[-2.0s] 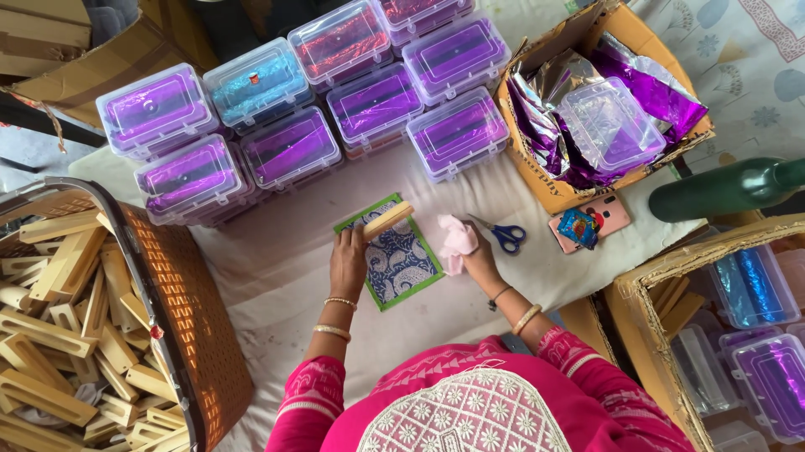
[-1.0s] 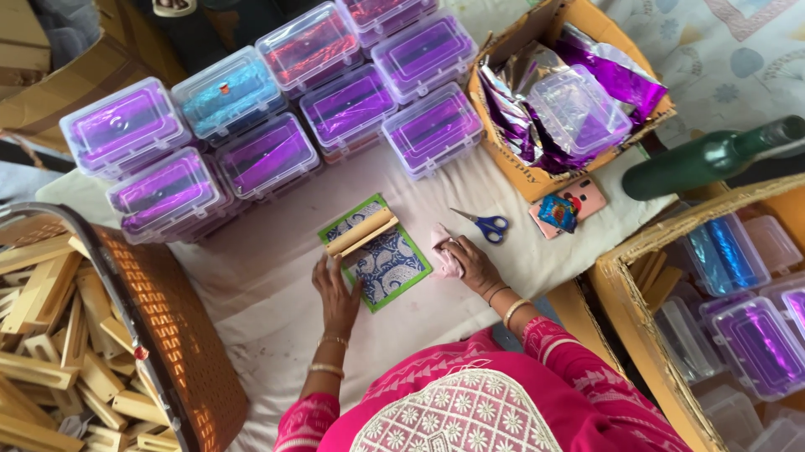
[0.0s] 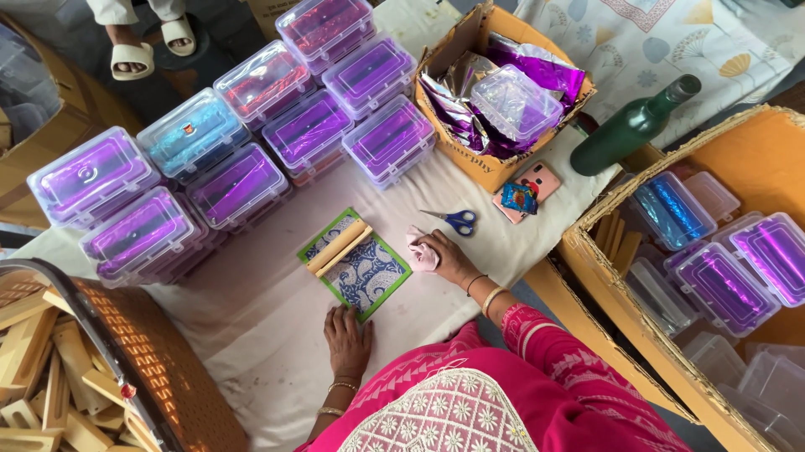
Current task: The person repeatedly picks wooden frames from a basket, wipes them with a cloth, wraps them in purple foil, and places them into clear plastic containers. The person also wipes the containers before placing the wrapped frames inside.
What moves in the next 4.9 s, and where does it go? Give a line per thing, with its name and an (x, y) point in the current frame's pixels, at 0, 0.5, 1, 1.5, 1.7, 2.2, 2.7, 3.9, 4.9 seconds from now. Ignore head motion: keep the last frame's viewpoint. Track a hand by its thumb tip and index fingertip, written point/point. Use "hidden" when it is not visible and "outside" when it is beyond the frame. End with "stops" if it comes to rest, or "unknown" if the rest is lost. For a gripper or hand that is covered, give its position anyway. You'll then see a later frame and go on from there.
pink cloth: (424, 255) (440, 220) (448, 195) (448, 203) stops
clear plastic lid: (517, 104) (517, 104) (517, 104) (504, 106) (496, 108) (535, 65) (549, 70) (510, 108) (510, 108)
purple and silver foil sheet: hidden hidden hidden hidden hidden (447, 136) (466, 80) (342, 216) (363, 313)
left hand: (370, 323)/(354, 306) (368, 323)/(352, 307) (359, 314)/(349, 301) (437, 163)/(439, 155) (472, 125)/(478, 114) (451, 123)/(457, 115) (432, 88)/(424, 85) (307, 244)/(299, 238) (341, 348)/(328, 314)
right hand: (420, 266)/(416, 245) (452, 218)/(440, 203) (463, 216)/(456, 191) (483, 147)/(508, 100) (484, 151)/(507, 100) (559, 101)/(550, 85) (576, 107)/(568, 87) (422, 222)/(411, 217) (363, 275)/(360, 271)

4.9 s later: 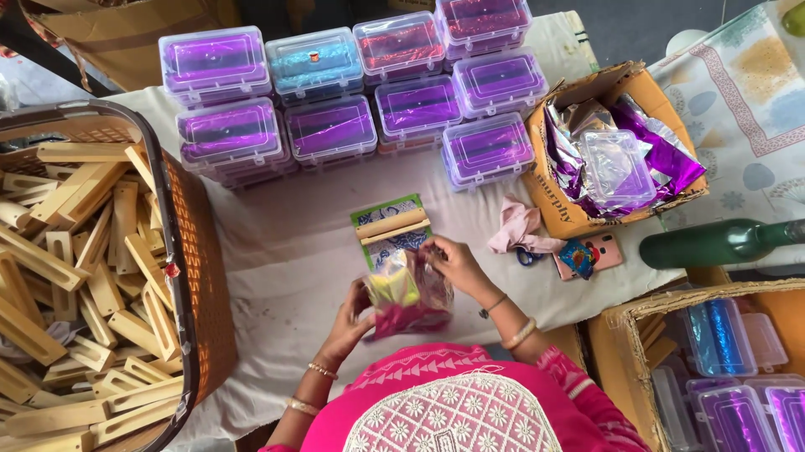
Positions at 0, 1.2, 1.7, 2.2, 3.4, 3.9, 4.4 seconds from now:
slotted wooden frame: (392, 226) (392, 226) (389, 227) (426, 230) (389, 233) (401, 230) (398, 229)
purple and silver foil sheet: (407, 293) (400, 287) (398, 294) (399, 295) (401, 255) stops
left hand: (379, 316)/(373, 279) (372, 307)/(367, 300) (369, 311)/(359, 296) (364, 313)/(354, 290) (371, 272)/(358, 251) (379, 244)/(381, 229) (378, 242)/(374, 231)
right hand: (422, 258)/(420, 254) (439, 251)/(439, 243) (412, 236)/(398, 208) (450, 241)/(442, 223) (411, 239)/(393, 222) (416, 240)/(416, 219) (416, 235)/(411, 217)

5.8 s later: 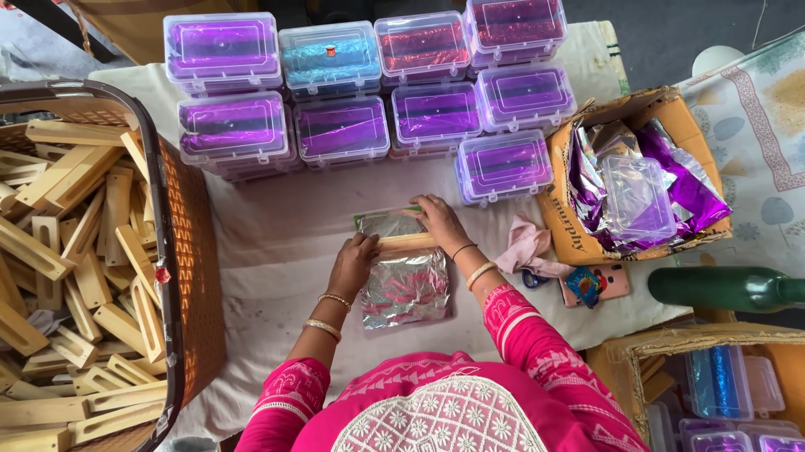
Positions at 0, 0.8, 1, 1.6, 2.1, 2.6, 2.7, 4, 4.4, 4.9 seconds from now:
left hand: (376, 251)/(379, 236) (374, 253)/(374, 238) (372, 243)/(354, 217) (364, 255)/(369, 252) (379, 238)/(373, 227) (384, 256)/(383, 236) (385, 257)/(383, 237) (368, 261)/(385, 242) (367, 267)/(388, 244) (377, 273)/(387, 249)
right hand: (417, 216)/(412, 201) (425, 250)/(419, 242) (426, 248)/(421, 242) (425, 246)/(424, 241) (426, 247)/(424, 243) (421, 250)/(425, 244) (422, 250)/(426, 242) (429, 256)/(429, 239) (432, 257)/(432, 240) (438, 259)/(431, 244)

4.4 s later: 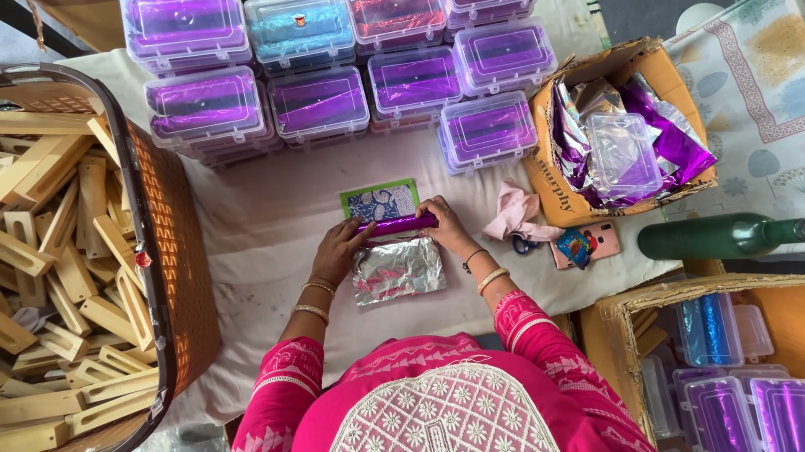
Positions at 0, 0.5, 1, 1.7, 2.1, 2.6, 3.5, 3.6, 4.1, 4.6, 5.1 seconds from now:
left hand: (356, 246)/(375, 221) (366, 251)/(375, 226) (367, 256)/(376, 233) (370, 255)/(374, 235) (357, 251)/(371, 227) (366, 250)/(374, 236) (365, 259)/(374, 245) (372, 263)/(375, 248) (371, 266)/(374, 259) (370, 277)/(374, 268) (371, 278)/(381, 256)
right hand: (421, 231)/(420, 214) (427, 233)/(419, 218) (417, 232)/(421, 220) (418, 240)/(417, 223) (417, 242)/(417, 223) (417, 248)/(418, 232) (417, 251)/(421, 240) (417, 254)/(422, 243) (415, 257)/(422, 250) (417, 263)/(416, 244) (419, 269)/(418, 257)

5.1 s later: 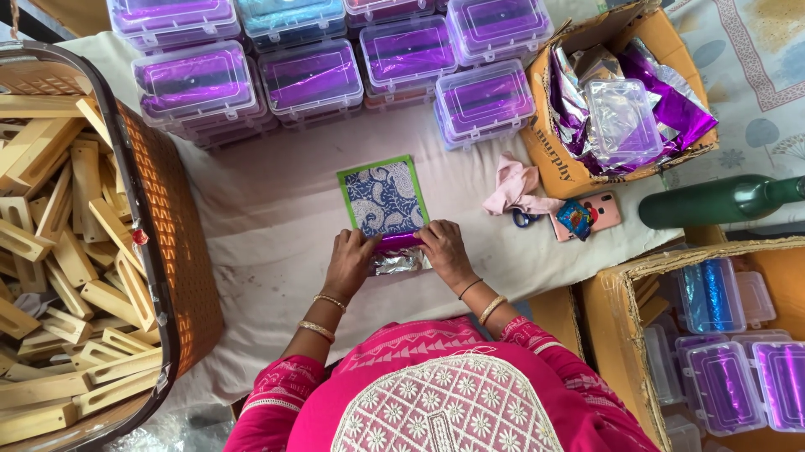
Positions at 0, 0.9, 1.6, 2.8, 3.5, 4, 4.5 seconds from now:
purple and silver foil sheet: (398, 251) (396, 253) (395, 256) (396, 221) (396, 206) (389, 176) (391, 176)
left hand: (370, 258)/(379, 235) (374, 266)/(381, 252) (368, 274)/(383, 261) (364, 232)/(376, 219) (366, 221)/(372, 205) (363, 194)/(365, 174) (366, 199)/(362, 169)
right hand: (418, 247)/(417, 235) (415, 257)/(414, 242) (417, 260)/(415, 250) (414, 225)/(407, 206) (414, 214)/(410, 196) (409, 182)/(404, 163) (411, 185)/(408, 156)

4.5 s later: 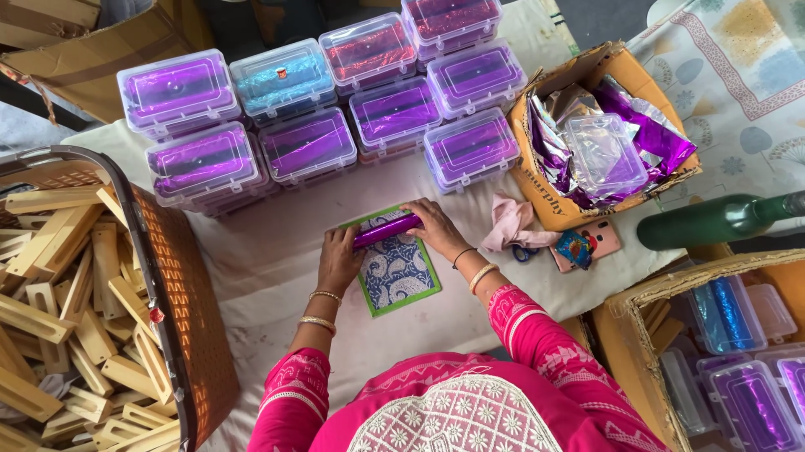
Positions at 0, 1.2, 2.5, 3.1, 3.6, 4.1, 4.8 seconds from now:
pink cloth: (512, 225) (512, 225) (512, 225) (512, 225) (512, 225) (509, 227) (438, 245)
slotted wooden frame: hidden hidden hidden hidden hidden (30, 380) (387, 290)
left hand: (365, 252)/(359, 225) (342, 338)/(330, 315) (94, 396)/(75, 396) (9, 406)/(54, 405) (121, 396)/(99, 389) (68, 417)/(56, 397) (374, 323)/(362, 297)
right hand: (407, 235)/(401, 208) (468, 282)/(464, 264) (465, 275)/(462, 259) (466, 276)/(463, 259) (468, 282)/(465, 265) (492, 264)/(503, 242) (454, 262)/(450, 246)

